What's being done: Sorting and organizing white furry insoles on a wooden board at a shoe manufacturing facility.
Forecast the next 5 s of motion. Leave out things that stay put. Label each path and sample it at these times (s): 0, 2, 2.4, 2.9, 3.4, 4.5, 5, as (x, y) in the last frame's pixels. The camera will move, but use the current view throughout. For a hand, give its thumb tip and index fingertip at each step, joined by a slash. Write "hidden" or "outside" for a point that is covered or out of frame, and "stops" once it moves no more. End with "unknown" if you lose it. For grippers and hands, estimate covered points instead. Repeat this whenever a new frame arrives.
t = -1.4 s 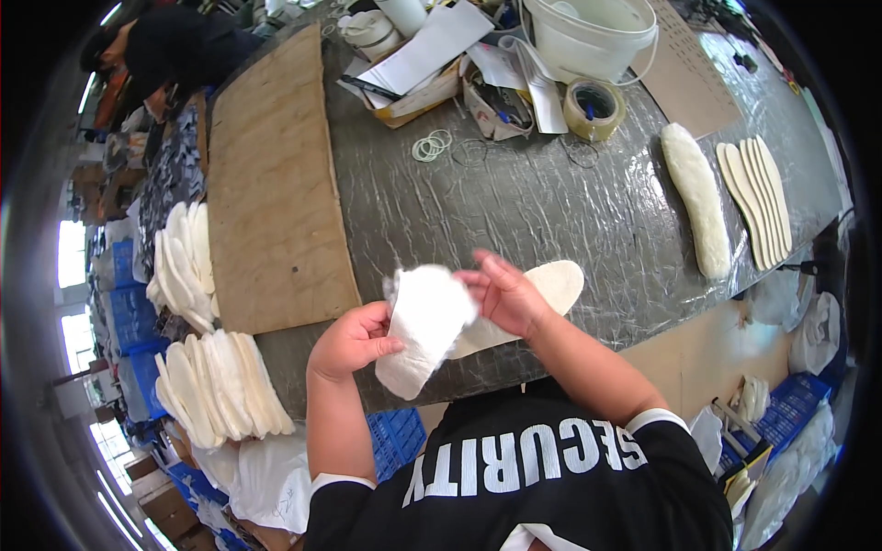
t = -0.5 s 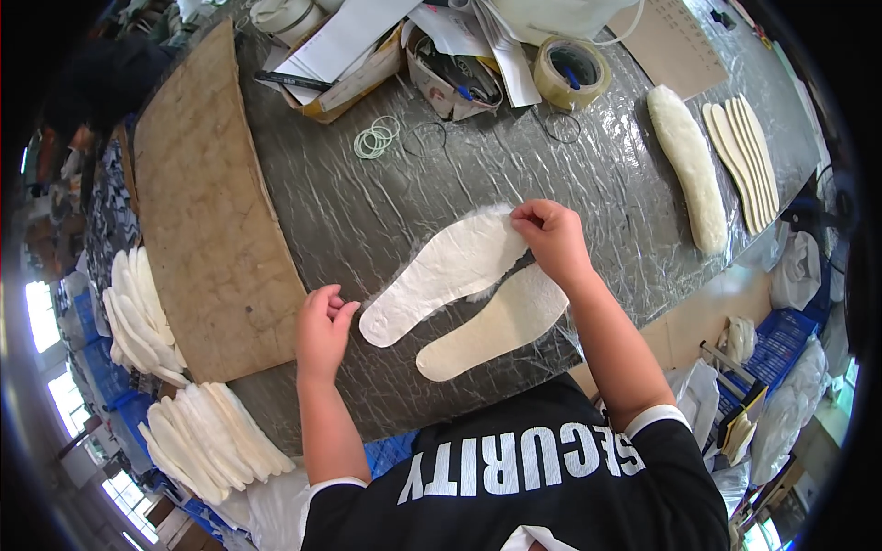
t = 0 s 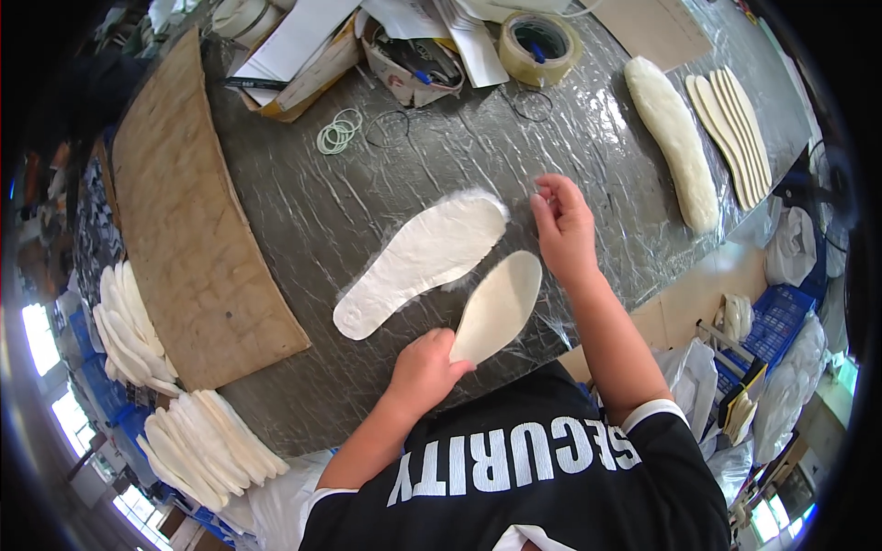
white furry insole: (416, 263) (449, 232) (452, 221) (456, 261) (462, 260) (451, 250) (512, 215)
cream felt insole marked 67: (493, 311) (476, 229) (476, 229) (477, 229) hidden (461, 217) (497, 228)
left hand: (467, 369)/(447, 342) (432, 322)/(382, 249) (429, 318)/(382, 246) (428, 315)/(384, 244) unknown
right hand: (529, 207)/(534, 191) (511, 246)/(480, 230) (510, 247)/(476, 232) (510, 248)/(474, 228) (510, 253)/(473, 224) (497, 252)/(495, 248) (551, 225)/(543, 200)

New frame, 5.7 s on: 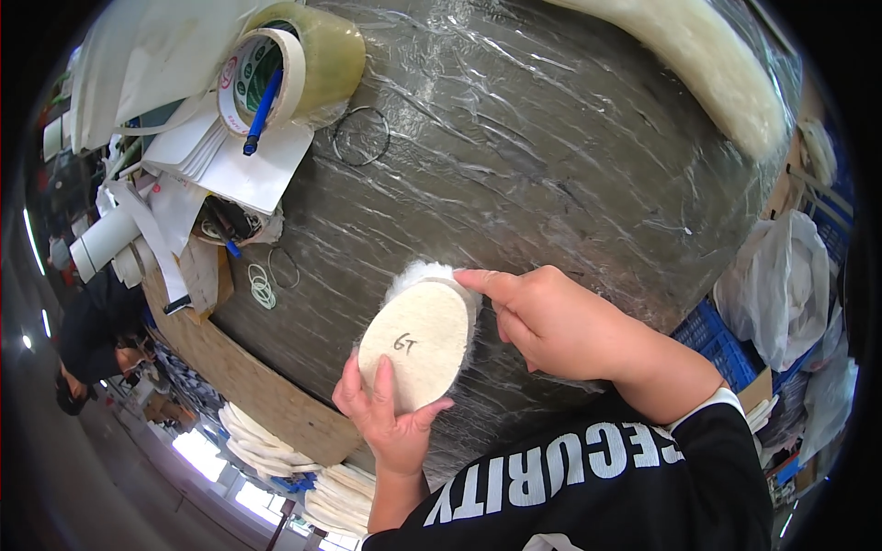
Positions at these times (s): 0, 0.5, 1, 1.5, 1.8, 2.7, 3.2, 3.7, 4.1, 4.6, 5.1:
white furry insole: (434, 275) (427, 270) (427, 271) (425, 270) (424, 270) (425, 277) (425, 277) (425, 277) (397, 338) (393, 338) (378, 344)
cream felt insole marked 67: (411, 349) (413, 342) (411, 342) (411, 340) (412, 340) (432, 346) (432, 369) (426, 378) (423, 370) (426, 361) (417, 368)
left hand: (455, 403)/(387, 361) (455, 399)/(387, 355) (454, 397)/(386, 355) (456, 390)/(387, 351) (458, 386)/(388, 348) (472, 386)/(411, 348) (471, 394)/(434, 351) (423, 404)/(400, 379) (405, 373)/(394, 367) (406, 365)/(401, 363) (405, 374)/(386, 360)
right hand: (515, 314)/(461, 275) (507, 317)/(466, 278) (503, 322)/(468, 283) (505, 321)/(467, 281) (503, 321)/(470, 281) (518, 338)/(467, 301) (510, 378)/(409, 341) (499, 385)/(416, 325) (500, 385)/(420, 317) (501, 393)/(422, 324) (479, 385)/(394, 351)

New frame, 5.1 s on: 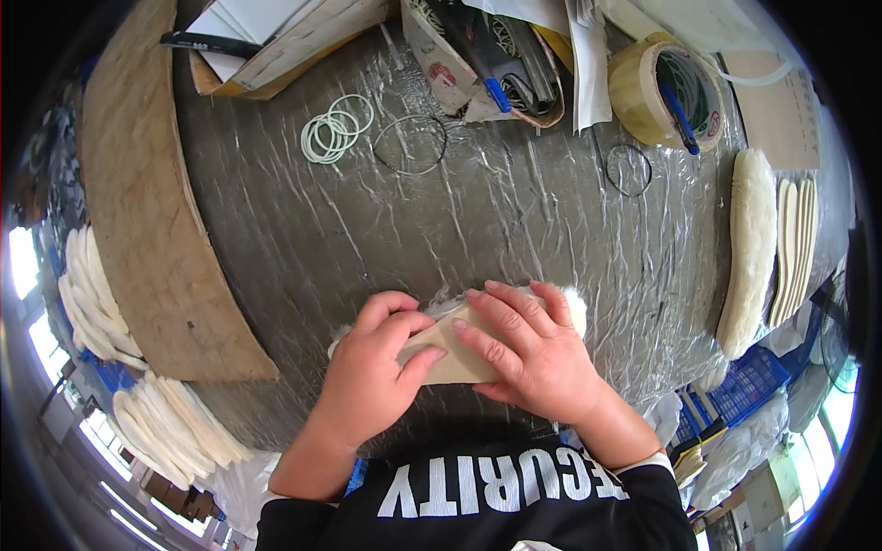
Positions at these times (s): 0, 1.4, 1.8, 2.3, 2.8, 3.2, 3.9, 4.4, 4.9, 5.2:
white furry insole: (444, 306) (344, 467) (344, 467) (358, 471) (359, 476) (351, 480) (337, 467) (367, 445) (395, 420) (388, 421)
cream felt insole marked 67: (452, 350) (432, 403) (447, 415) (451, 423) (446, 428) (432, 424) (426, 426) (444, 412) stops
left hand: (428, 348)/(417, 322) (189, 427)/(188, 422) (358, 373)/(358, 359) (361, 368)/(377, 361) (368, 370)/(382, 367) (358, 383)/(372, 371) (372, 390)/(379, 384) (370, 412)/(371, 415) (368, 440)/(370, 433) (364, 441)/(368, 435)
right hand: (491, 391)/(456, 324) (436, 408)/(388, 397) (439, 418)/(396, 407) (441, 432)/(402, 414) (442, 444)/(404, 412) (435, 445)/(398, 401) (434, 434)/(383, 422) (431, 436)/(396, 433) (422, 445)/(388, 441) (423, 443)/(393, 441)

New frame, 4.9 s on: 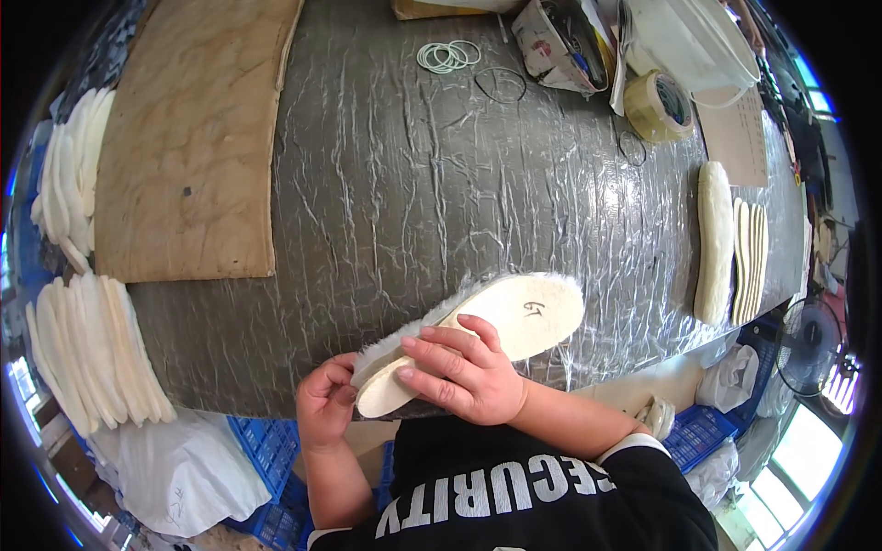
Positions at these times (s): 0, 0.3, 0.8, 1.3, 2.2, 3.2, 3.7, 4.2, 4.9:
white furry insole: (434, 320) (423, 322) (415, 319) (401, 319) (398, 312) (406, 308) (385, 314) (386, 319) (455, 386)
cream felt insole marked 67: (475, 337) (470, 337) (470, 335) (469, 335) (472, 325) (475, 322) (471, 315) (460, 317) (449, 337)
left hand: (354, 392)/(352, 391) (350, 391)/(351, 390) (357, 394)/(355, 394) (367, 390)/(360, 392) (378, 381)/(369, 384) (378, 383)/(367, 385) (376, 372)/(371, 372) (381, 359)/(372, 338) (309, 314)/(314, 303)
right hand: (432, 392)/(401, 370) (431, 392)/(405, 372) (430, 390)/(409, 367) (433, 384)/(412, 360) (436, 372)/(418, 344) (444, 359)/(426, 311) (445, 347)/(427, 292) (441, 347)/(424, 295) (492, 402)/(427, 316)

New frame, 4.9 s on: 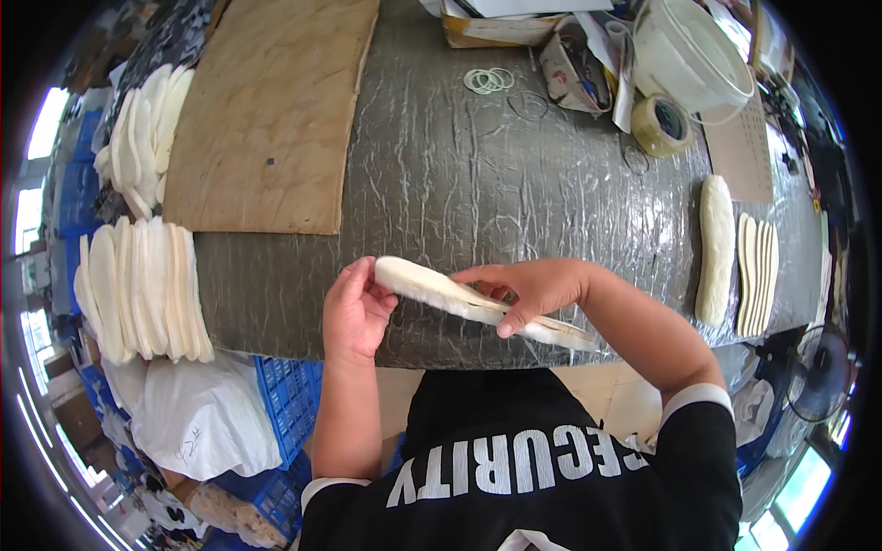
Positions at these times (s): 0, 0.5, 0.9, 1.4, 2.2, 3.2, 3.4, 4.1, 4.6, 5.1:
white furry insole: (471, 311) (498, 347) (514, 371) (516, 380) (488, 375) (494, 377) (497, 377) (495, 390) (502, 396) (509, 394)
cream felt insole marked 67: (473, 296) (502, 327) (520, 347) (515, 352) (506, 362) (498, 359) (500, 360) (494, 375) (498, 381) (505, 377)
left hand: (363, 266)/(367, 260) (427, 311)/(389, 261) (487, 369)/(473, 307) (512, 380)/(493, 327) (453, 344)/(446, 298) (478, 369)/(486, 341) (477, 367)/(485, 345) (487, 386)/(488, 363) (495, 397)/(498, 372) (490, 384)/(490, 377)
right hand: (501, 346)/(457, 282) (540, 328)/(475, 342) (566, 385)/(496, 379) (563, 401)/(500, 390) (518, 346)/(468, 361) (483, 337)/(462, 360) (484, 343)/(459, 356) (476, 361)/(451, 367) (479, 363)/(450, 367) (502, 361)/(469, 363)

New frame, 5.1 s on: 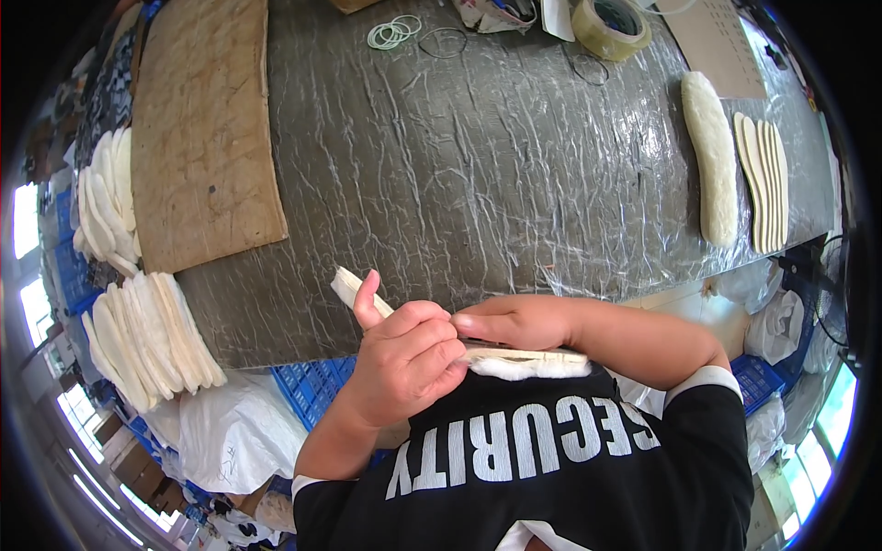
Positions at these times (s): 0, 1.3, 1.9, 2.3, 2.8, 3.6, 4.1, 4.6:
white furry insole: (482, 368) (485, 307) (493, 319) (505, 308) (535, 303) (511, 312) (524, 317) (522, 318)
cream felt insole marked 67: (475, 350) (481, 294) (460, 279) (472, 275) (524, 277) (526, 268) (541, 280) (554, 270)
left hand: (460, 360)/(454, 355) (464, 304)/(468, 296) (466, 319)/(484, 306) (476, 309)/(494, 298) (514, 322)/(520, 308) (491, 304)/(489, 263) (507, 336)/(500, 290) (445, 326)/(442, 294)
right hand: (464, 334)/(440, 338) (515, 313)/(508, 286) (546, 296)/(534, 279) (547, 288)/(543, 249) (553, 297)/(567, 283) (566, 277)/(567, 265) (557, 301)/(553, 280) (553, 298)/(552, 277)

